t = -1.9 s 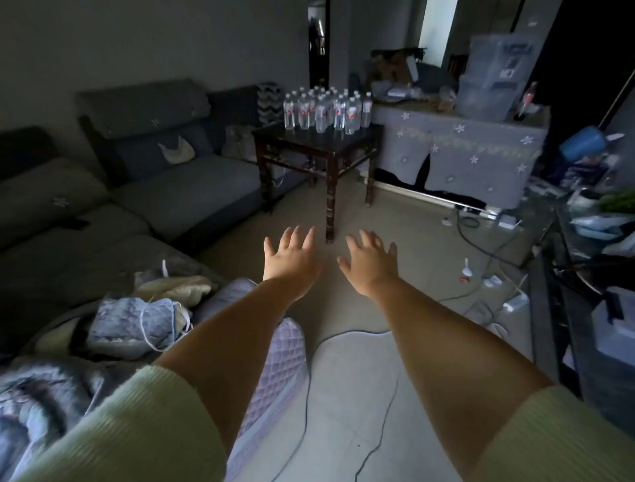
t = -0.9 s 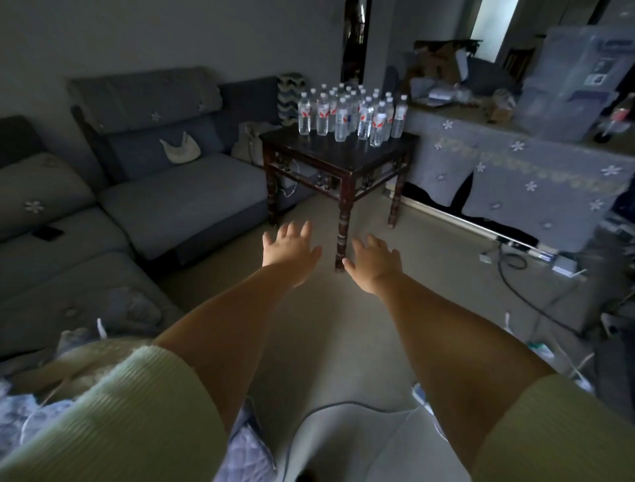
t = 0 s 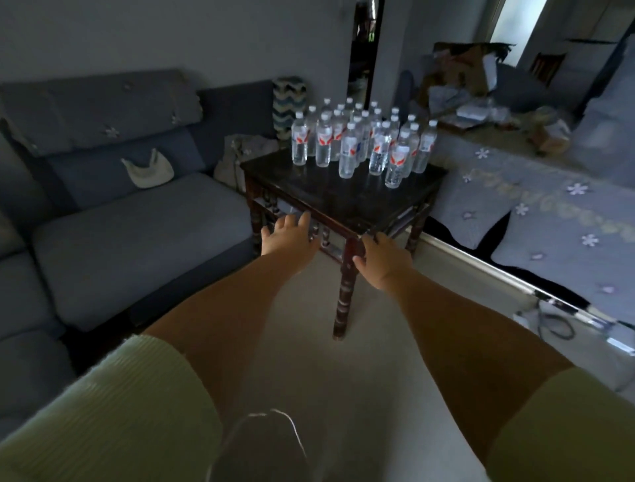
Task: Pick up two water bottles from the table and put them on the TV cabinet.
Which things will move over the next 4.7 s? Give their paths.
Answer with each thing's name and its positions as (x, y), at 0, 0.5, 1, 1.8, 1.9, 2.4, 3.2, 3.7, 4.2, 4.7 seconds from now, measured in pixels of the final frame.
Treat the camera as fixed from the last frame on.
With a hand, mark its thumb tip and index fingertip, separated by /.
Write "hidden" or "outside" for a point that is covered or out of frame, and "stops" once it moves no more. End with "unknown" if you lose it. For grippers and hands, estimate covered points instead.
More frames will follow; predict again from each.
clear water bottle with red-and-white label: (348, 153) (348, 153) (348, 153) (347, 152) (348, 151) (357, 152) (395, 159) (412, 213) (347, 333) outside
clear water bottle with red-and-white label: (398, 162) (398, 162) (398, 162) (401, 162) (402, 159) (391, 165) (413, 177) (396, 251) (259, 379) outside
left hand: (317, 233)/(306, 210) (328, 182)/(320, 165) (338, 158)/(336, 148) (357, 158)/(339, 152) (356, 156)/(341, 154) (360, 157)/(353, 154) (390, 165)/(395, 159) (398, 217)/(416, 211) (321, 327)/(357, 333) outside
right hand: (354, 255)/(365, 234) (354, 197)/(365, 185) (359, 170)/(373, 163) (387, 164)/(408, 164) (388, 162)/(405, 162) (381, 167)/(395, 167) (401, 176)/(416, 183) (392, 243)/(403, 262) (277, 366)/(256, 399) outside

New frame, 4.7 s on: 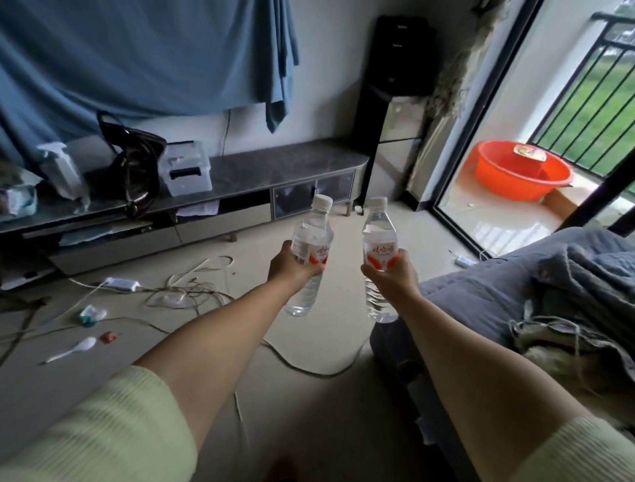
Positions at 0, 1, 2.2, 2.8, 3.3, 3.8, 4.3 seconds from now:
clear water bottle with red-and-white label: (309, 255) (351, 149) (351, 105) (341, 101) (337, 118) (336, 127) (338, 118)
clear water bottle with red-and-white label: (380, 258) (400, 146) (382, 91) (367, 91) (354, 111) (348, 120) (346, 114)
left hand: (323, 264)/(304, 249) (360, 157)/(349, 152) (358, 108)/(348, 109) (349, 103)/(342, 104) (344, 119)/(337, 119) (342, 129)/(335, 126) (341, 118)/(328, 116)
right hand: (363, 266)/(383, 257) (389, 162)/(402, 162) (375, 105)/(383, 106) (360, 105)/(367, 106) (349, 125)/(355, 124) (342, 132)/(348, 130) (350, 126)/(357, 120)

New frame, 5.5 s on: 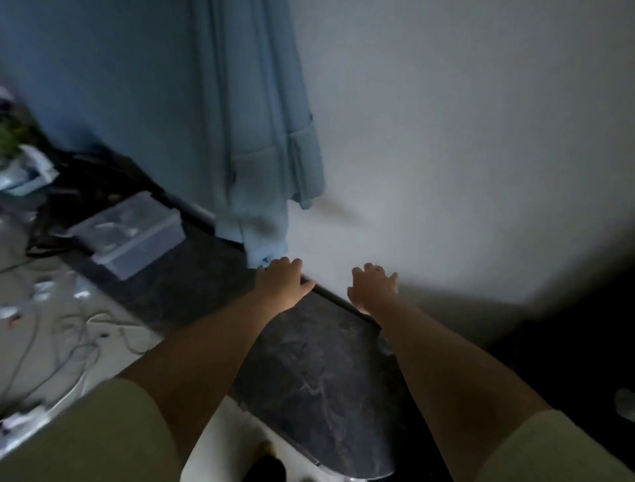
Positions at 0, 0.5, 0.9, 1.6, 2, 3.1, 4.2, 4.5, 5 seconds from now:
left hand: (314, 280)/(298, 269) (58, 417)/(23, 409) outside unknown
right hand: (354, 288)/(357, 275) (129, 375)/(133, 347) outside unknown

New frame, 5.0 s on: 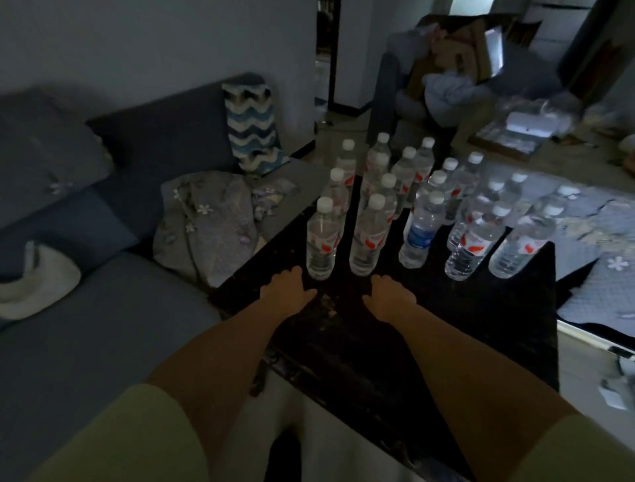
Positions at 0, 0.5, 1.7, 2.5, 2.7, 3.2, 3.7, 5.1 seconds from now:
clear water bottle with red-and-white label: (321, 241) (324, 239) (454, 291) outside outside hidden hidden hidden
clear water bottle with red-and-white label: (369, 238) (371, 237) (531, 330) outside hidden hidden hidden hidden
left hand: (317, 288)/(298, 271) (335, 253)/(320, 230) (467, 309)/(459, 281) outside outside unknown
right hand: (362, 294)/(373, 278) (351, 245)/(382, 240) (502, 321)/(542, 328) outside unknown

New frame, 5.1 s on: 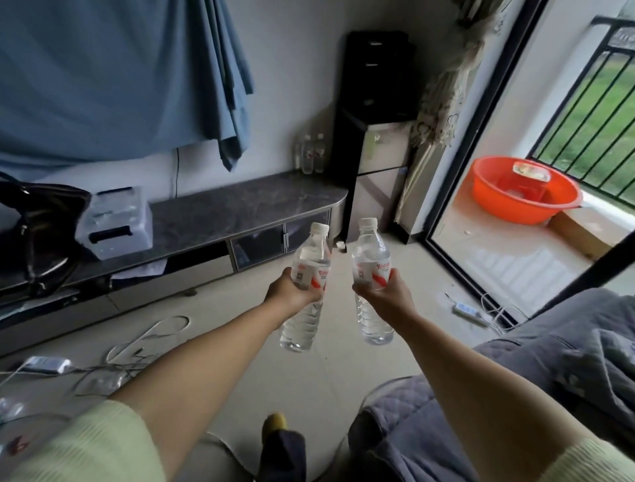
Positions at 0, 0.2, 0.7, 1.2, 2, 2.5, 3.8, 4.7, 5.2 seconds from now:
clear water bottle with red-and-white label: (307, 287) (301, 244) (291, 180) (298, 151) (293, 141) (295, 156) (298, 149) (298, 149) hidden
clear water bottle with red-and-white label: (372, 281) (362, 244) (339, 184) (339, 151) (325, 146) (319, 157) (317, 158) (317, 158) hidden
left hand: (324, 293)/(308, 278) (315, 249)/(308, 240) (302, 186)/(298, 180) (308, 155)/(301, 155) (300, 143)/(293, 141) (301, 159)/(294, 156) (304, 123)/(296, 117) (280, 97)/(272, 94) (262, 112)/(250, 113)
right hand: (354, 284)/(374, 276) (346, 247)/(363, 242) (327, 184)/(338, 185) (329, 152)/(341, 153) (317, 148)/(328, 150) (311, 160)/(322, 160) (320, 133)/(331, 131) (299, 103)/(295, 98) (271, 117)/(263, 114)

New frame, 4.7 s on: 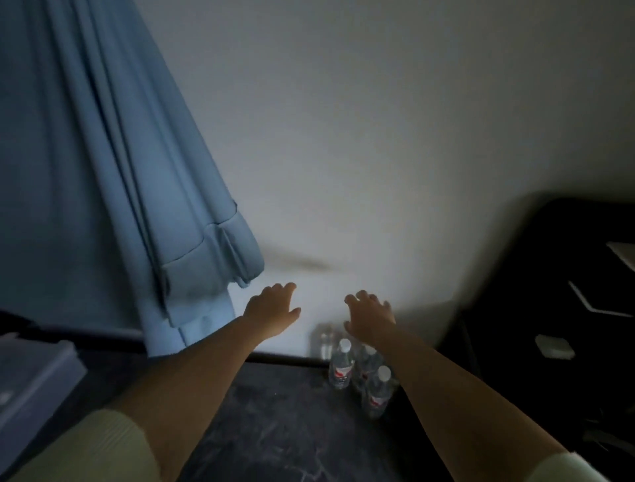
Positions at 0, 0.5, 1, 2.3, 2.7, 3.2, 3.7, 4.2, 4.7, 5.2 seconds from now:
left hand: (300, 304)/(293, 282) (173, 399)/(154, 378) outside unknown
right hand: (346, 319)/(348, 297) (227, 379)/(222, 355) outside unknown

